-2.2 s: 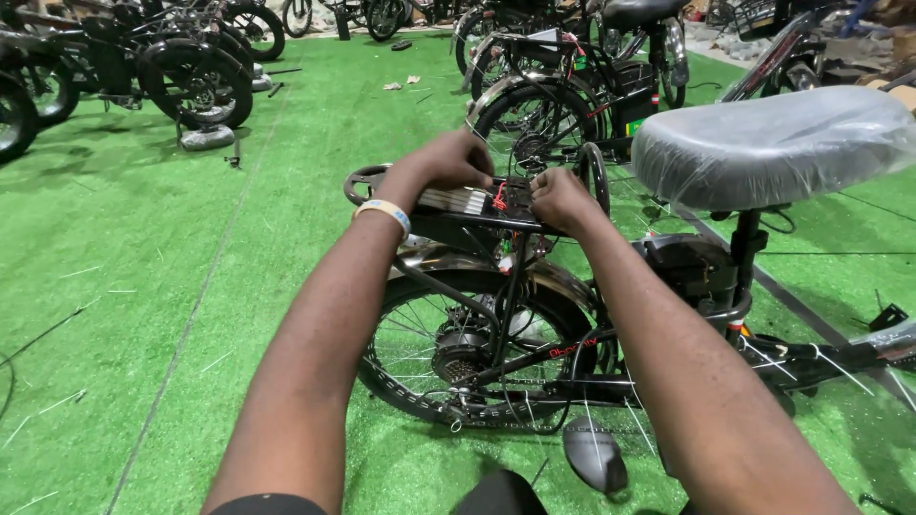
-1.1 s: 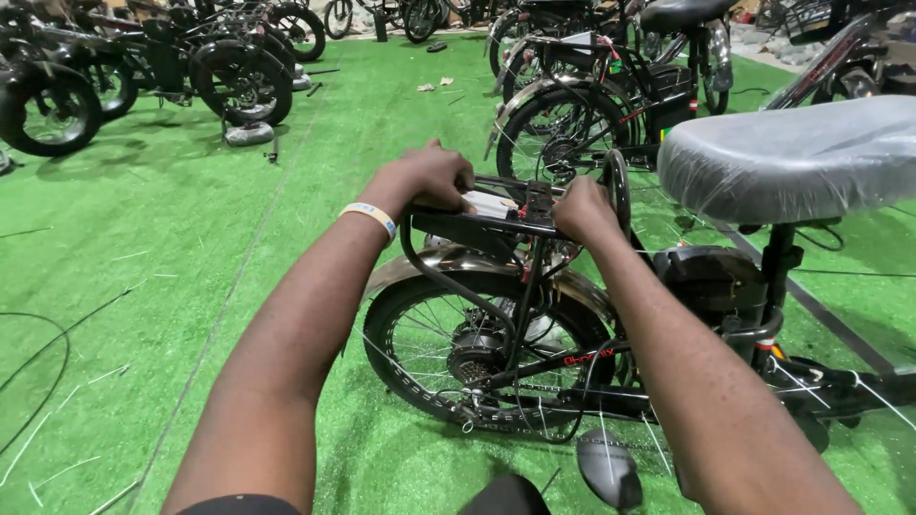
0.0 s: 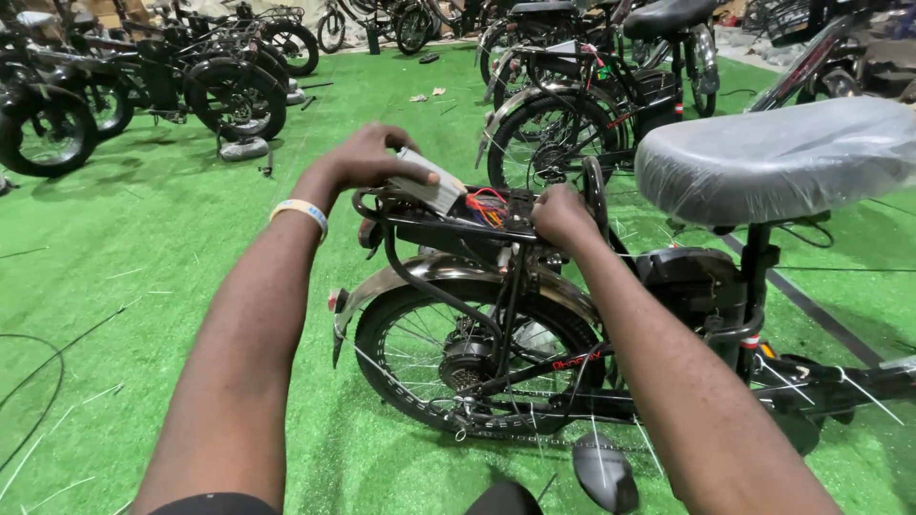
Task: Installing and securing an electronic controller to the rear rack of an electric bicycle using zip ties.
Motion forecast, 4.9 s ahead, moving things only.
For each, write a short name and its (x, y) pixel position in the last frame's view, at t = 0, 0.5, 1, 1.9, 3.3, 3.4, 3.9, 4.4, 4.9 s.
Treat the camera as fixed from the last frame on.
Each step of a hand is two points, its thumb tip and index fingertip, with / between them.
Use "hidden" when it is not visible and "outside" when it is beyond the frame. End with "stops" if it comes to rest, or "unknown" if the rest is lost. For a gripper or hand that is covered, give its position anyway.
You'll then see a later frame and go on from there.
silver controller box with coloured wires: (428, 183) (434, 183) (423, 159) (436, 170) (435, 158) (438, 170) (435, 162) (463, 90) (409, 100)
left hand: (430, 182)/(419, 162) (465, 227)/(480, 186) (466, 183)/(472, 165) (492, 245)/(495, 224) (467, 173)/(463, 184) (427, 147)/(428, 163) (427, 168)/(429, 164) (410, 173)/(410, 182) (394, 152)/(419, 136)
right hand: (539, 216)/(531, 223) (541, 224)/(529, 225) (540, 204)/(535, 212) (511, 203)/(531, 203) (511, 199)/(534, 204) (512, 196)/(535, 200) (453, 169)/(481, 153) (447, 120)/(483, 105) (395, 114)/(403, 90)

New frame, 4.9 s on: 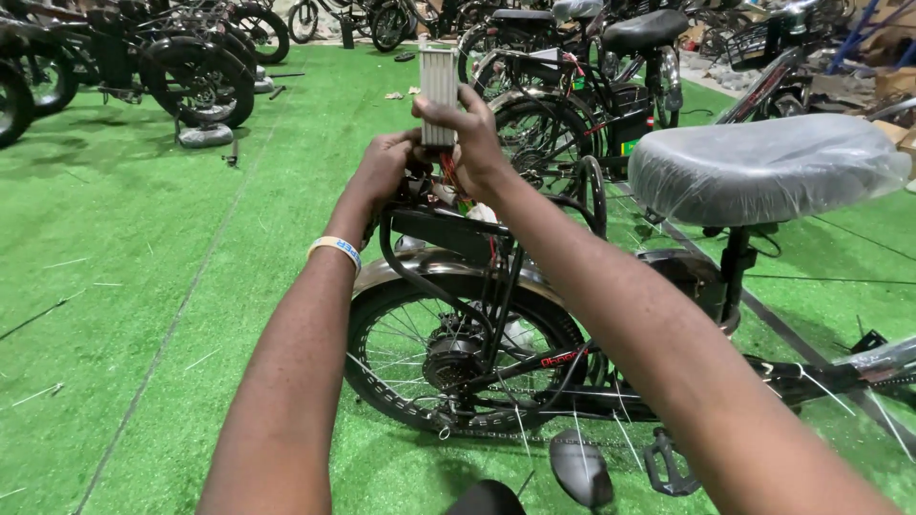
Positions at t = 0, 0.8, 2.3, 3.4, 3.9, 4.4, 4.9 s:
silver controller box with coloured wires: (438, 94) (586, 53) (368, 133) (358, 165) (356, 167) (362, 165) (369, 164)
left hand: (409, 148)/(434, 132) (455, 168)/(444, 186) (414, 160)/(314, 98) (437, 171)/(427, 177) (434, 174)/(425, 180) (441, 172)/(429, 180) (443, 171)/(429, 179)
right hand: (424, 108)/(426, 84) (579, 38)/(588, 49) (529, 204)/(529, 212) (580, 243)/(561, 235) (558, 243)/(552, 227) (578, 250)/(570, 237) (550, 219)/(551, 206)

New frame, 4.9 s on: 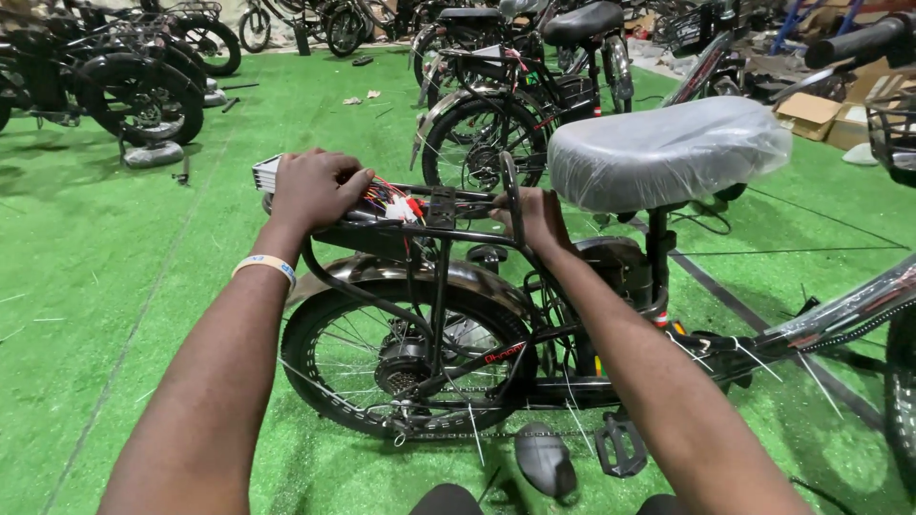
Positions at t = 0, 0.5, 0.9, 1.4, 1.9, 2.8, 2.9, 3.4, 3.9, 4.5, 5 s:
white zip tie: hidden hidden hidden hidden hidden outside outside (554, 342) (565, 202) hidden hidden
left hand: (367, 175)/(356, 184) (486, 219)/(481, 182) (470, 209)/(469, 200) (460, 191)/(486, 184) (565, 339)/(580, 356) (655, 484)/(653, 511) (652, 480)/(658, 494) (533, 292)/(521, 306) (479, 194)/(469, 171) (479, 223)/(481, 198) (493, 216)/(483, 194)
right hand: (489, 215)/(488, 202) (492, 208)/(495, 196) (524, 217)/(522, 206) (575, 358)/(577, 348) (624, 387)/(625, 391) (653, 500)/outside (653, 488)/(650, 502) (568, 383)/(571, 373) (569, 245)/(565, 251) (529, 233)/(535, 242) (501, 223)/(503, 219)

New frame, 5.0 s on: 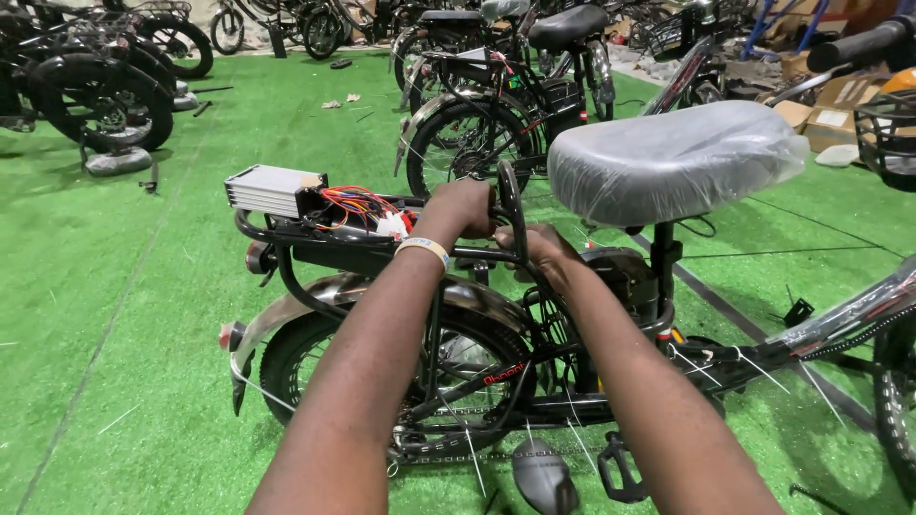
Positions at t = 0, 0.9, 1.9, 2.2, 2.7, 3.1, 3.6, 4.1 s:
white zip tie: hidden hidden (482, 197) (476, 185) (466, 188) (473, 195) (476, 201) (475, 208)
left hand: (491, 234)/(480, 210) (487, 219)/(487, 204) (479, 210)/(487, 204) (474, 228)/(473, 208) (467, 200)/(467, 210) (466, 201)/(475, 206) (454, 207)/(476, 201) (451, 212)/(478, 204)
right hand: (500, 241)/(501, 236) (495, 237)/(498, 240) (485, 222)/(489, 212) (483, 210)/(492, 207) (468, 196)/(465, 189) (472, 202)/(470, 198) (489, 203)/(488, 203) (478, 211)/(477, 212)

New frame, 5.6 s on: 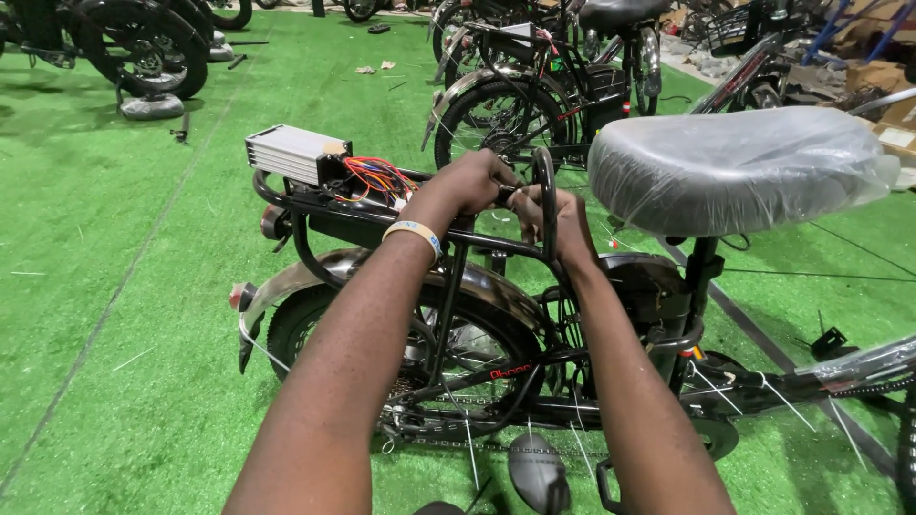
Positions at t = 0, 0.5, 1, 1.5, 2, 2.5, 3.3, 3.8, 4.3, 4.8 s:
white zip tie: (510, 187) (509, 190) (510, 188) (506, 183) (514, 186) (515, 189) (514, 172) (520, 177) (599, 243) (581, 336)
left hand: (495, 191)/(523, 189) (498, 194)/(525, 192) (499, 191)/(520, 188) (496, 189)/(525, 187) (508, 189)/(523, 172) (511, 187)/(518, 178) (506, 168)/(509, 168) (509, 171)/(511, 172) (506, 179)/(513, 172) (509, 188)/(514, 186)
right hand: (514, 198)/(514, 204) (513, 200)/(512, 202) (514, 194)/(515, 196) (510, 188)/(513, 195) (526, 187)/(527, 191) (523, 194)/(525, 195) (537, 186)/(533, 194) (541, 186)/(538, 193) (640, 250)/(629, 252) (581, 344)/(575, 353)

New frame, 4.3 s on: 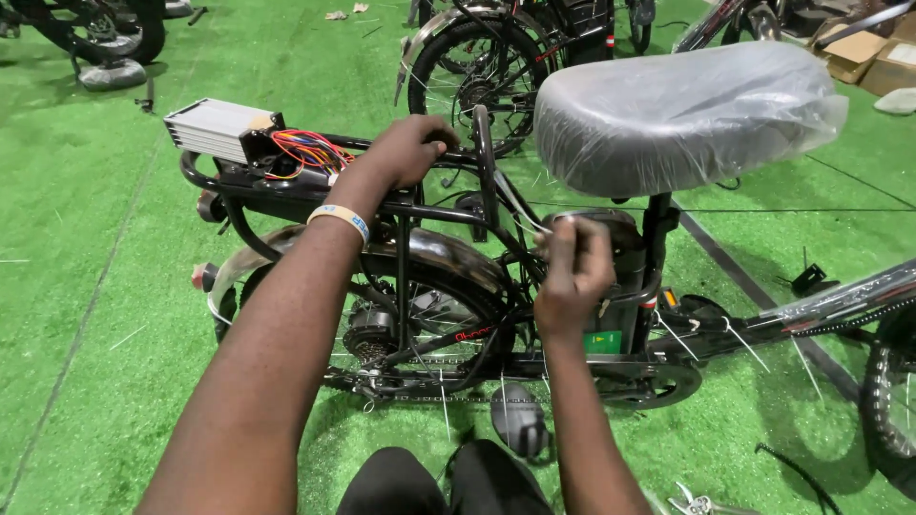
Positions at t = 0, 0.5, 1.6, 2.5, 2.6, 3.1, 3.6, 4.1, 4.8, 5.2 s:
white zip tie: (527, 215) (527, 306) (507, 299) (499, 337) (523, 352) (541, 340) (511, 310) hidden hidden hidden
left hand: (446, 148)/(455, 140) (447, 158)/(455, 155) (453, 157)/(450, 157) (452, 130)/(459, 131) (452, 214)/(457, 214) (510, 269)/(515, 265) (495, 268)/(493, 248) (482, 308)/(475, 303) (452, 252)/(450, 248) (464, 227)/(473, 229)
right hand: (566, 220)/(558, 222) (526, 315)/(522, 323) (499, 293)/(477, 289) (481, 330)/(473, 334) (508, 343)/(498, 352) (506, 335)/(518, 318) (475, 302)/(499, 284) (492, 253)/(489, 247) (512, 234)/(521, 187) (498, 219)/(507, 212)

